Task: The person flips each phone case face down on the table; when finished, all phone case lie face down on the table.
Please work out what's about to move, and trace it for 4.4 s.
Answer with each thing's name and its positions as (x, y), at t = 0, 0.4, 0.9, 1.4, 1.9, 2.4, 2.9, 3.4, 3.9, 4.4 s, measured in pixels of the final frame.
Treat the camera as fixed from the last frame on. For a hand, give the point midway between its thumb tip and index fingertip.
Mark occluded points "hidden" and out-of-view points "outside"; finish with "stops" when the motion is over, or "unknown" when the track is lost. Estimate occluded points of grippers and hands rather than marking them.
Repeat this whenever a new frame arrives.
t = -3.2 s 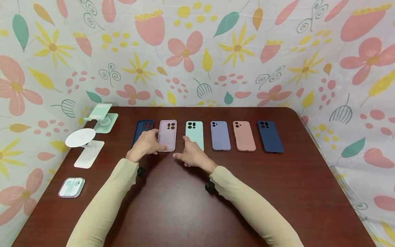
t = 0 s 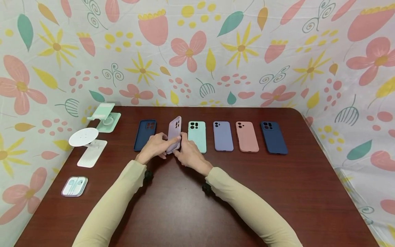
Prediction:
left hand: (180, 139) (182, 139) (179, 140) (175, 133) (172, 135) (169, 136) (170, 141) (171, 146) stops
right hand: (184, 141) (184, 141) (178, 143) (178, 146) (178, 148) (180, 147) stops

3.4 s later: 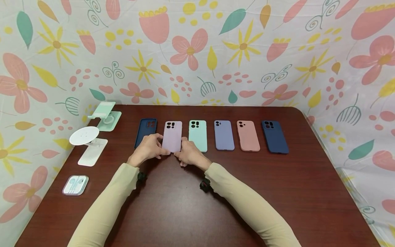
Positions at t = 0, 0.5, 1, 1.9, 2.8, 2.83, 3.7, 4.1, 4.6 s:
left hand: (172, 145) (173, 145) (173, 145) (159, 144) (140, 143) (141, 143) (145, 141) stops
right hand: (184, 146) (184, 146) (184, 146) (176, 145) (155, 145) (155, 144) (157, 143) (158, 141) (157, 140)

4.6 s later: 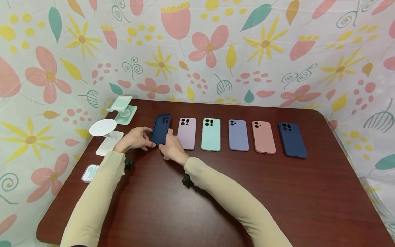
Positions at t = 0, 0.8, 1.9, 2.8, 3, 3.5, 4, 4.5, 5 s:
left hand: (160, 138) (164, 133) (163, 132) (156, 130) (156, 130) (156, 132) stops

